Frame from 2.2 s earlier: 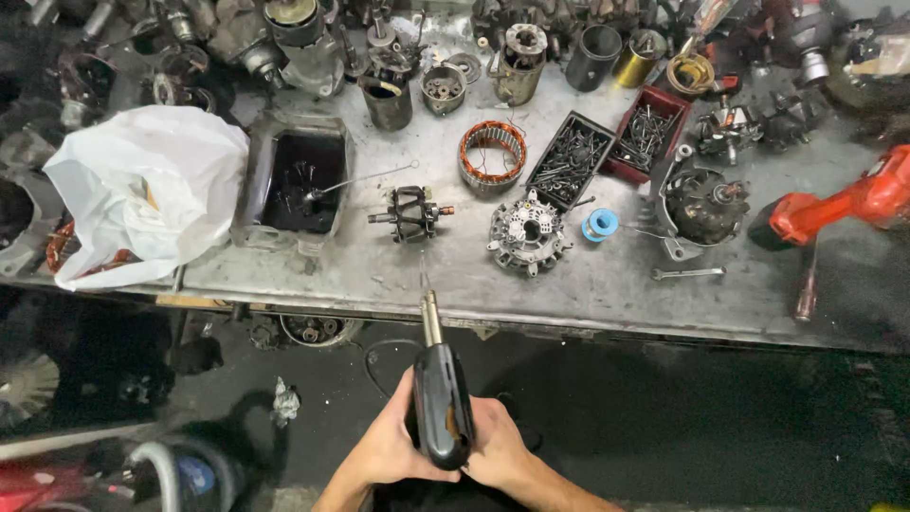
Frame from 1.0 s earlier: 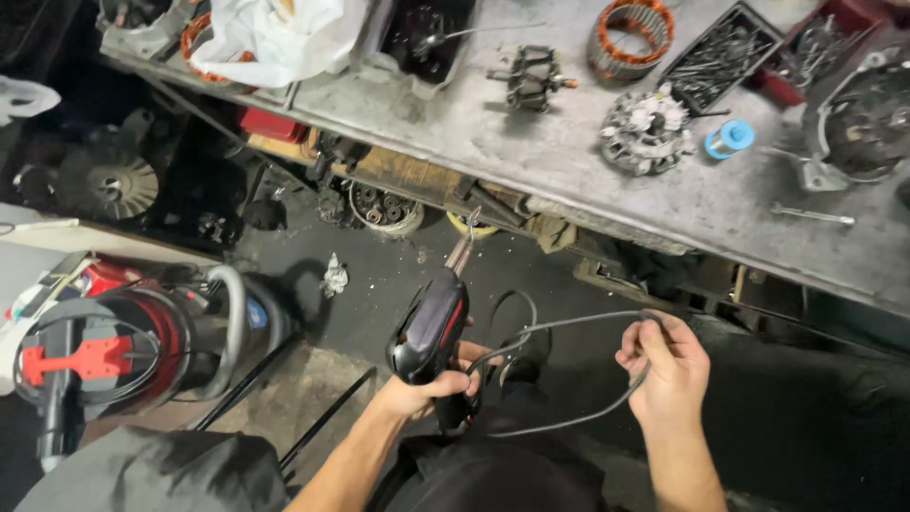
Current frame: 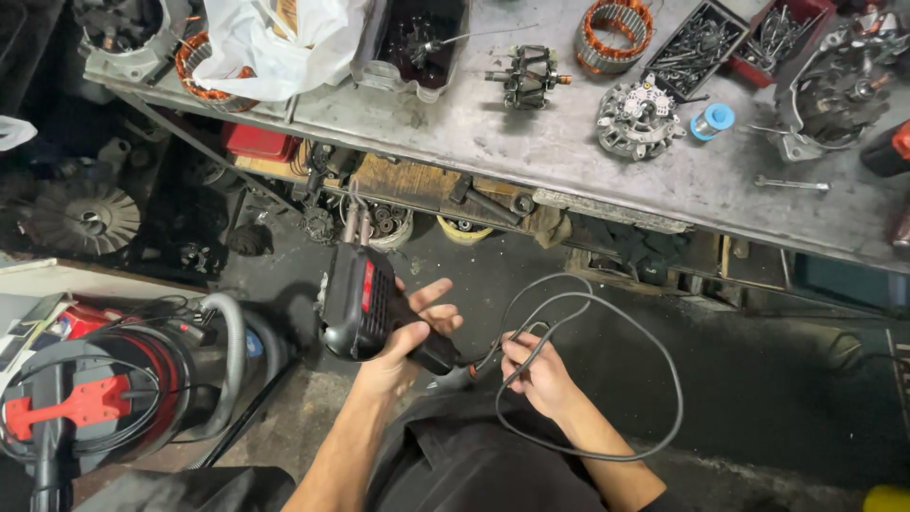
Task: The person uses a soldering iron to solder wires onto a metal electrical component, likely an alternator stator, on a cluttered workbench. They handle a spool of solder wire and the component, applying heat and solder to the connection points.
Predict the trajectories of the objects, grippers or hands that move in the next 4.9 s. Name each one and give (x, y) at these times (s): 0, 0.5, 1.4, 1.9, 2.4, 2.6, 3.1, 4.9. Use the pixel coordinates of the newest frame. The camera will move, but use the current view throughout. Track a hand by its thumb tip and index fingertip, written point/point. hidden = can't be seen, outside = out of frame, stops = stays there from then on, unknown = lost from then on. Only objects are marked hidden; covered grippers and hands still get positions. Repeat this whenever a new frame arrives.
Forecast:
black soldering gun: (361, 302) (351, 298) (209, 316) (129, 369) (279, 316) (303, 324) (411, 329) hidden
blue spool of solder wire: (712, 121) (712, 121) (712, 121) (712, 121) (712, 121) (712, 121) (712, 121) (744, 119)
left hand: (427, 331)/(408, 281) (422, 321)/(399, 278) (281, 316)/(266, 282) (134, 310)/(115, 283) (348, 342)/(311, 295) (365, 349)/(337, 305) (452, 354)/(420, 299) (721, 133)/(737, 123)
right hand: (511, 340)/(499, 346) (596, 378)/(621, 330) outside/(882, 414) (890, 440)/(895, 424) (633, 256)/(619, 265) (631, 257)/(618, 262) (635, 250)/(621, 254) unknown

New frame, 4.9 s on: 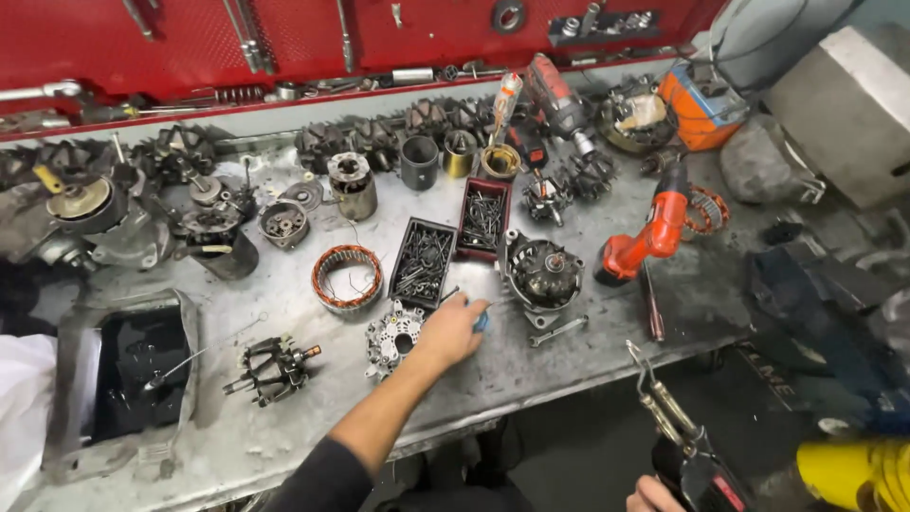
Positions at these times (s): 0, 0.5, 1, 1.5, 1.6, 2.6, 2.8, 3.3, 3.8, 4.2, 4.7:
black soldering gun: hidden (633, 448) (614, 485) (609, 506) outside outside outside outside outside stops
blue spool of solder wire: (479, 321) (434, 491) (404, 504) (369, 490) (370, 480) (383, 493) (383, 492) (383, 493) stops
left hand: (472, 334)/(480, 318) (417, 440)/(439, 458) (383, 456)/(422, 467) (371, 440)/(388, 438) (371, 443)/(384, 419) (383, 454)/(386, 439) (382, 454)/(385, 438) (382, 453)/(384, 439) (387, 457)/(391, 441) stops

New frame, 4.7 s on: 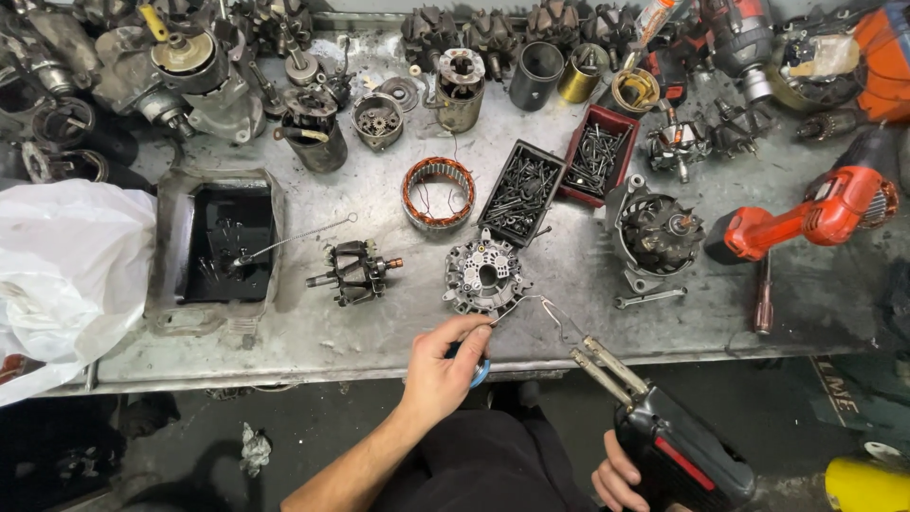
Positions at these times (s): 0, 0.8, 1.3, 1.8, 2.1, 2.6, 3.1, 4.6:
black soldering gun: (680, 445) (678, 443) (677, 439) (678, 442) (677, 441) (677, 435) (677, 430) (743, 440)
blue spool of solder wire: (479, 370) (476, 368) (475, 369) (477, 370) (477, 367) (404, 342) hidden (373, 344)
silver alternator end cover with rectifier: (485, 276) (485, 276) (485, 276) (485, 276) (485, 276) (485, 276) (485, 276) (523, 304)
left hand: (485, 331)/(492, 322) (483, 330)/(487, 320) (483, 331)/(485, 319) (485, 334)/(486, 320) (485, 333)/(486, 319) (424, 325)/(425, 314) (401, 333)/(395, 322) (498, 348)/(475, 287)
right hand: (645, 448)/(637, 475) (687, 446)/(636, 461) (687, 442)/(640, 470) (681, 464)/(636, 453) (683, 486)/(637, 431) outside/(648, 412) (694, 498)/(643, 409) (752, 500)/(713, 423)

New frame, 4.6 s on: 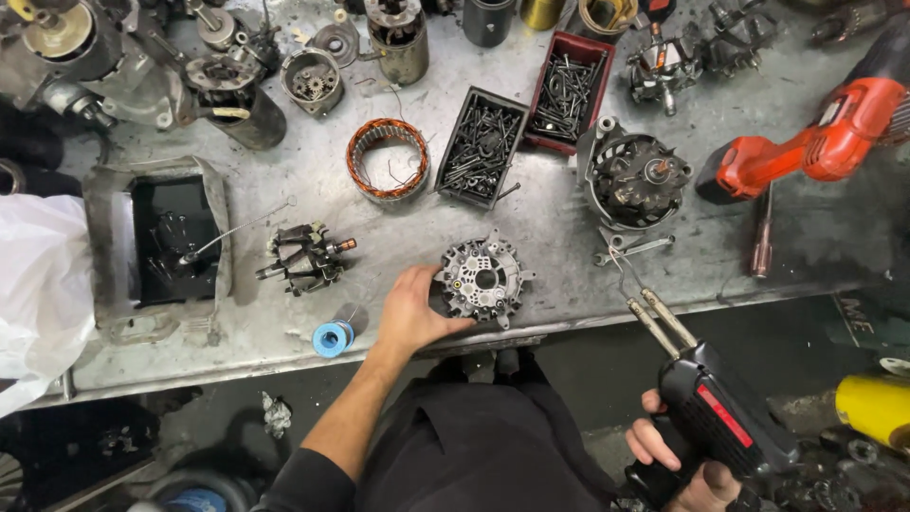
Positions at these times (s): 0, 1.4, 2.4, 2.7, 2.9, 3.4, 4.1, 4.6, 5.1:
black soldering gun: (718, 412) (773, 348) (712, 273) stops
silver alternator end cover with rectifier: (483, 280) (535, 260) (531, 263) (525, 264) (520, 264) (492, 294) (458, 322) (493, 316) (511, 291)
alternator housing with dark rotor: (636, 181) (636, 181) (636, 181) (636, 181) (636, 181) (625, 180) (527, 224) stops
left hand: (467, 323)/(438, 261) (521, 264)/(483, 246) (505, 289)/(475, 248) (503, 289)/(469, 248) (505, 289)/(466, 251) (469, 317)/(434, 278) (434, 342)/(405, 300) (465, 332)/(440, 292) (499, 300)/(457, 282)
right hand: (725, 474)/(689, 392) (741, 376)/(718, 322) (719, 293)/(760, 246) (702, 316)/(751, 244) (663, 242)/(701, 211) (608, 224)/(597, 208) (501, 270)/(483, 282) (549, 271)/(539, 260) (558, 285)/(552, 272)

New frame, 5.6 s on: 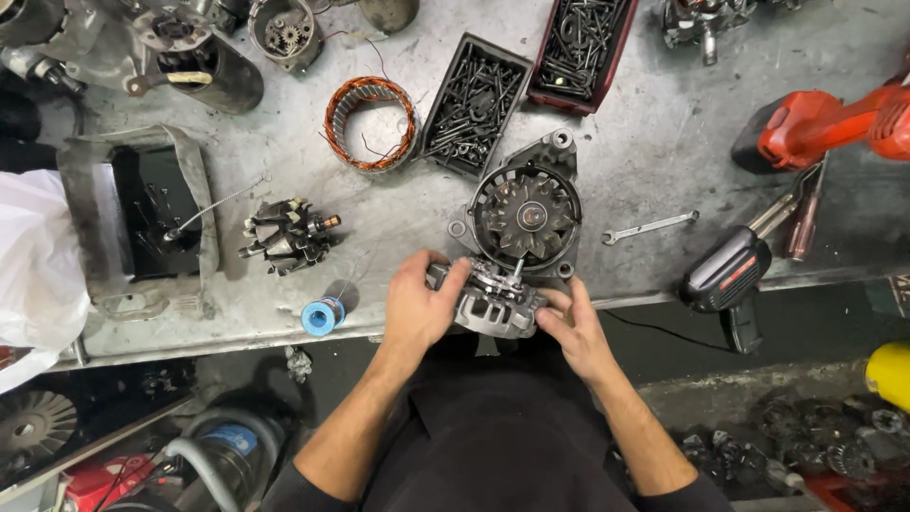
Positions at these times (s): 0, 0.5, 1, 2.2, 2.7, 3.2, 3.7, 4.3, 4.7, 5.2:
silver alternator end cover with rectifier: (495, 300) (497, 292) (488, 289) (498, 292) (505, 293) (521, 297) (523, 298) (530, 299) stops
alternator housing with dark rotor: (523, 216) (523, 216) (523, 216) (523, 216) (523, 216) (523, 216) (538, 204) (532, 199) stops
left hand: (472, 268)/(442, 262) (454, 245)/(436, 253) (433, 266)/(424, 268) (467, 295)/(451, 266) (489, 306)/(455, 272) (524, 320)/(471, 297) (521, 321)/(475, 284) (536, 323)/(481, 285) (534, 320)/(484, 276) (502, 302)/(460, 264)
right hand: (540, 313)/(554, 267) (545, 308)/(542, 282) (580, 301)/(561, 289) (560, 308)/(557, 293) (559, 296)/(558, 285) (581, 277)/(575, 271) (597, 251)/(601, 239) (584, 262)/(578, 256) (602, 253)/(587, 257) (654, 264)/(631, 261)

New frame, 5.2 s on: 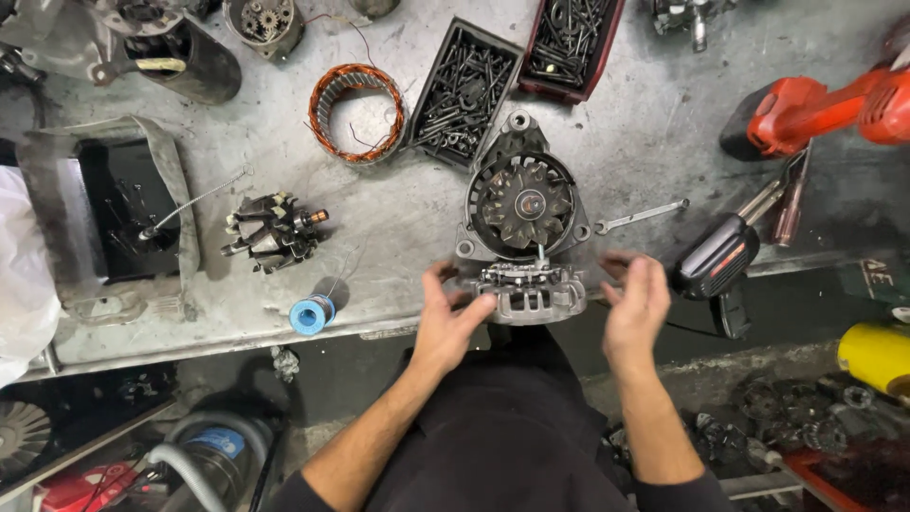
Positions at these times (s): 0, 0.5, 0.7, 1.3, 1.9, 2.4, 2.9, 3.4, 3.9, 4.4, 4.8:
black soldering gun: (715, 257) (715, 257) (715, 257) (715, 257) (715, 257) (715, 257) (715, 257) (715, 257) (715, 257) (715, 257) (727, 242)
blue spool of solder wire: (314, 311) (314, 311) (314, 311) (433, 342) (498, 408) (536, 434) (558, 420) (529, 459) (454, 481) (453, 447) (447, 369)
silver alternator end cover with rectifier: (523, 293) (527, 274) stops
left hand: (492, 302)/(448, 263) (267, 311)/(219, 308) (315, 315)/(264, 289) (427, 384)/(430, 336) (531, 415)/(550, 404) (600, 442)/(602, 406) (621, 450)/(615, 391) (575, 471)/(585, 423) (480, 504)/(494, 474) (474, 454)/(496, 419) (470, 360)/(477, 321)
right hand: (642, 262)/(619, 259) (730, 283)/(740, 285) (693, 292)/(700, 294) (451, 349)/(455, 309) (600, 359)/(588, 345) (811, 317)/(809, 304) (663, 389)/(654, 342) (600, 397)/(605, 388) (544, 382)/(545, 372) (604, 343)/(608, 337) (702, 297)/(774, 260)

